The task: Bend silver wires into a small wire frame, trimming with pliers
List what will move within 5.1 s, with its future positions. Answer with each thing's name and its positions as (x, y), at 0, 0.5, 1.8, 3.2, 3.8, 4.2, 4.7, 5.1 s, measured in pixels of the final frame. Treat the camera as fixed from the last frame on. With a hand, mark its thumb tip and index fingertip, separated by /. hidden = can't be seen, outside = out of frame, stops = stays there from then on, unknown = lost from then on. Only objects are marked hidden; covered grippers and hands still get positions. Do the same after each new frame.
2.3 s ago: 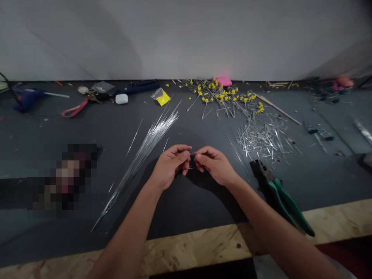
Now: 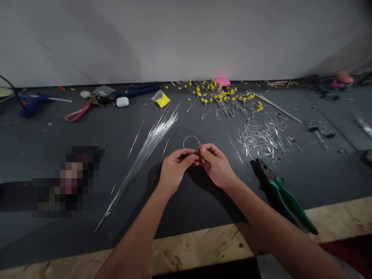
left hand: (196, 157)/(194, 152) (189, 152)/(182, 142) (188, 152)/(183, 143) (188, 152)/(184, 146) stops

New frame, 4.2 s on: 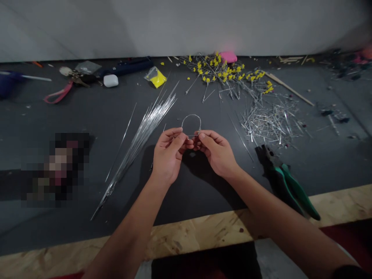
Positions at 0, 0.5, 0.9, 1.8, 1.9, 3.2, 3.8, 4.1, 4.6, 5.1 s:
left hand: (185, 137)/(181, 132) (186, 135)/(182, 134) (186, 136)/(182, 134) (189, 137)/(185, 136) (188, 136)/(186, 136) (188, 137)/(186, 135) (187, 136)/(186, 136) (187, 137)/(187, 139) (185, 136)/(184, 136) (184, 136)/(184, 137)
right hand: (201, 136)/(196, 135) (197, 139)/(195, 134) (200, 137)/(197, 135) (201, 136)/(199, 136) (201, 136)/(198, 137) (203, 135)/(203, 136) (205, 135)/(204, 135) (205, 134)/(205, 136) (203, 135)/(204, 137) (202, 136)/(202, 138)

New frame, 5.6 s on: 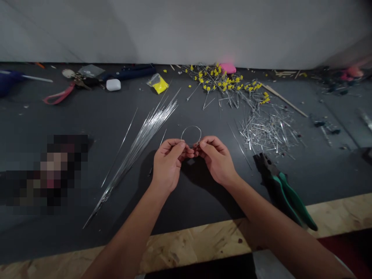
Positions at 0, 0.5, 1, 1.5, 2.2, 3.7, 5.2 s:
small silver wire loop frame: (191, 136) (193, 137) (194, 139) (191, 140) (193, 158) stops
left hand: (186, 144)/(184, 144) (191, 148)/(187, 145) (194, 150)/(187, 149) (195, 153)/(187, 149) (196, 149)/(193, 149) (194, 148)/(194, 145) (193, 152)/(193, 148)
right hand: (202, 144)/(202, 145) (202, 144)/(202, 146) (203, 144)/(204, 146) (201, 145)/(203, 147) (198, 149)/(199, 152) (197, 148)/(197, 147) (195, 150)/(194, 147)

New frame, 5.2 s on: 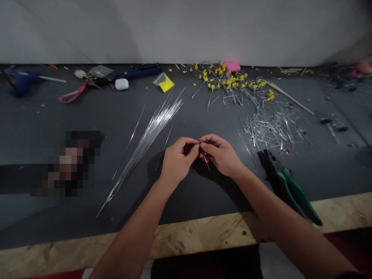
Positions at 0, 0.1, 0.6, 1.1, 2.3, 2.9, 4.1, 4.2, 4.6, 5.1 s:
small silver wire loop frame: (201, 150) (200, 151) (200, 148) (201, 147) (200, 143) (199, 143) (200, 154) stops
right hand: (201, 144)/(200, 142) (201, 146)/(200, 142) (202, 149)/(205, 130) (202, 148)/(205, 130) (201, 146)/(202, 147) (203, 145)/(200, 141) (201, 147)/(197, 146) (200, 148)/(197, 147) (200, 149)/(197, 148) (201, 150)/(197, 150)

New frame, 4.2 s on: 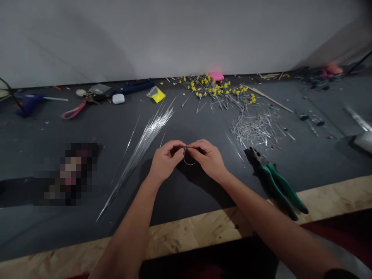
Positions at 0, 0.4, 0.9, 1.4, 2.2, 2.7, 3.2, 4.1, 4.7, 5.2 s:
left hand: (183, 151)/(185, 147) (183, 152)/(185, 149) (186, 154)/(186, 152) (187, 154)/(187, 150) (187, 156)/(185, 151) (188, 153)/(187, 148) (189, 149)/(190, 144) (188, 152)/(190, 142) (192, 151)/(192, 143) (192, 152)/(188, 150)
right hand: (189, 150)/(186, 149) (189, 152)/(187, 151) (191, 152)/(187, 152) (191, 153)/(187, 153) (190, 154)/(188, 152) (191, 152)/(190, 148) (193, 149)/(192, 148) (191, 155)/(189, 148) (192, 152)/(192, 151) (196, 145)/(195, 146)

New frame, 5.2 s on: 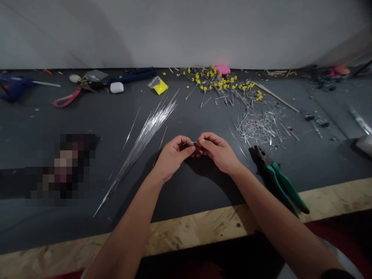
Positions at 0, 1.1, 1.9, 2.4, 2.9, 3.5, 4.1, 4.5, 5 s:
small silver wire loop frame: (195, 144) (195, 140) (195, 135) (194, 134) (188, 131) (191, 132) stops
left hand: (196, 148)/(192, 146) (195, 145)/(189, 128) (195, 142)/(189, 134) (192, 139)/(193, 136) (186, 136)/(187, 133) (189, 137)/(191, 135) stops

